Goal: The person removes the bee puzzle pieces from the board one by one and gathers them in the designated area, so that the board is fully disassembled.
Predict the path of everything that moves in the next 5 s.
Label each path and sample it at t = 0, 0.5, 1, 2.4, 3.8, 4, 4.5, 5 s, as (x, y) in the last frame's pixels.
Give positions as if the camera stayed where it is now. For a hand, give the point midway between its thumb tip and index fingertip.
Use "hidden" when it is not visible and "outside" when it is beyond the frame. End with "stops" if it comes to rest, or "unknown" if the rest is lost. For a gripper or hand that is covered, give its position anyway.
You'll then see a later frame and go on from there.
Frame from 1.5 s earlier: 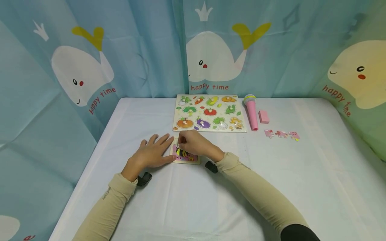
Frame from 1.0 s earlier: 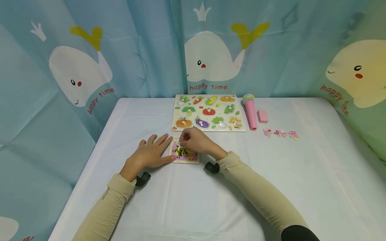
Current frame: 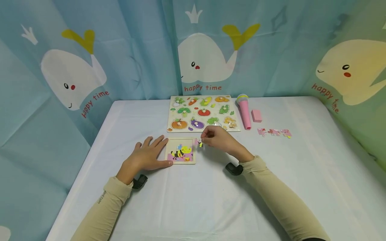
pink puzzle piece with bee's striped tail: (199, 143) (213, 141) (228, 136) (264, 137) (266, 142) stops
right hand: (210, 140) (224, 138) (238, 133) (274, 134) (273, 131) (265, 132) (239, 136) (219, 141)

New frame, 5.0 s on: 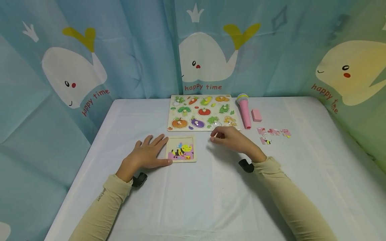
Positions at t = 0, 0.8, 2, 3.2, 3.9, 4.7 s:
puzzle piece with bee's blue wings and striped body: (180, 149) (180, 149) (180, 150) (180, 148) (188, 145) (213, 141)
right hand: (219, 140) (196, 145) (190, 150) (190, 145) (198, 139) (224, 139)

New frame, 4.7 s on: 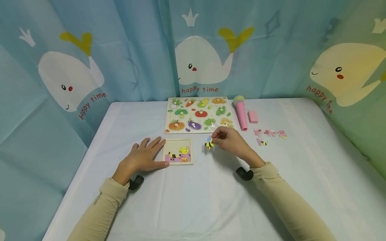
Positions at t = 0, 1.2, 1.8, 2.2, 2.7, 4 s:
puzzle piece with bee's blue wings and striped body: (209, 143) (257, 139) (272, 140) stops
right hand: (220, 140) (268, 136) (284, 136) (284, 138) (285, 134) (242, 139)

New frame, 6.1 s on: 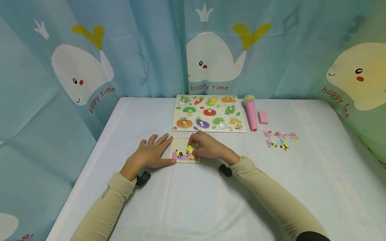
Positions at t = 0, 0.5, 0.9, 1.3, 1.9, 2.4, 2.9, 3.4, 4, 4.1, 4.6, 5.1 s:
yellow puzzle piece with bee's face: (191, 149) (191, 150) (197, 146) (207, 144) (227, 139) (247, 137) (269, 138) (289, 141) (295, 144) stops
right hand: (199, 150) (201, 146) (208, 143) (217, 141) (238, 136) (257, 134) (279, 134) (301, 137) (307, 142) (307, 142) (304, 136) (287, 133)

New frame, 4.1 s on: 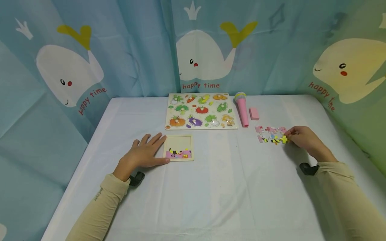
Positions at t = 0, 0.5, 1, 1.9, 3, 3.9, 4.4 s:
right hand: (296, 136) (293, 131) (277, 128) (240, 133) (198, 143) (181, 150) (180, 151)

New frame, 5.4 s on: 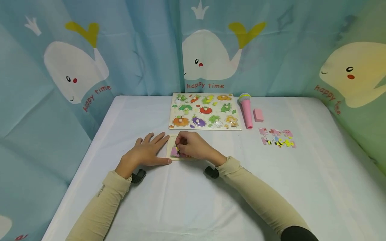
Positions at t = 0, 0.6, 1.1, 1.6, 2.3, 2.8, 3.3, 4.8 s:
pink corner puzzle piece with black and yellow edge: (176, 152) (197, 150) (218, 148) (236, 149) (264, 150) (270, 152) stops
right hand: (185, 146) (206, 144) (227, 143) (246, 144) (273, 145) (278, 145) (276, 143) (222, 145)

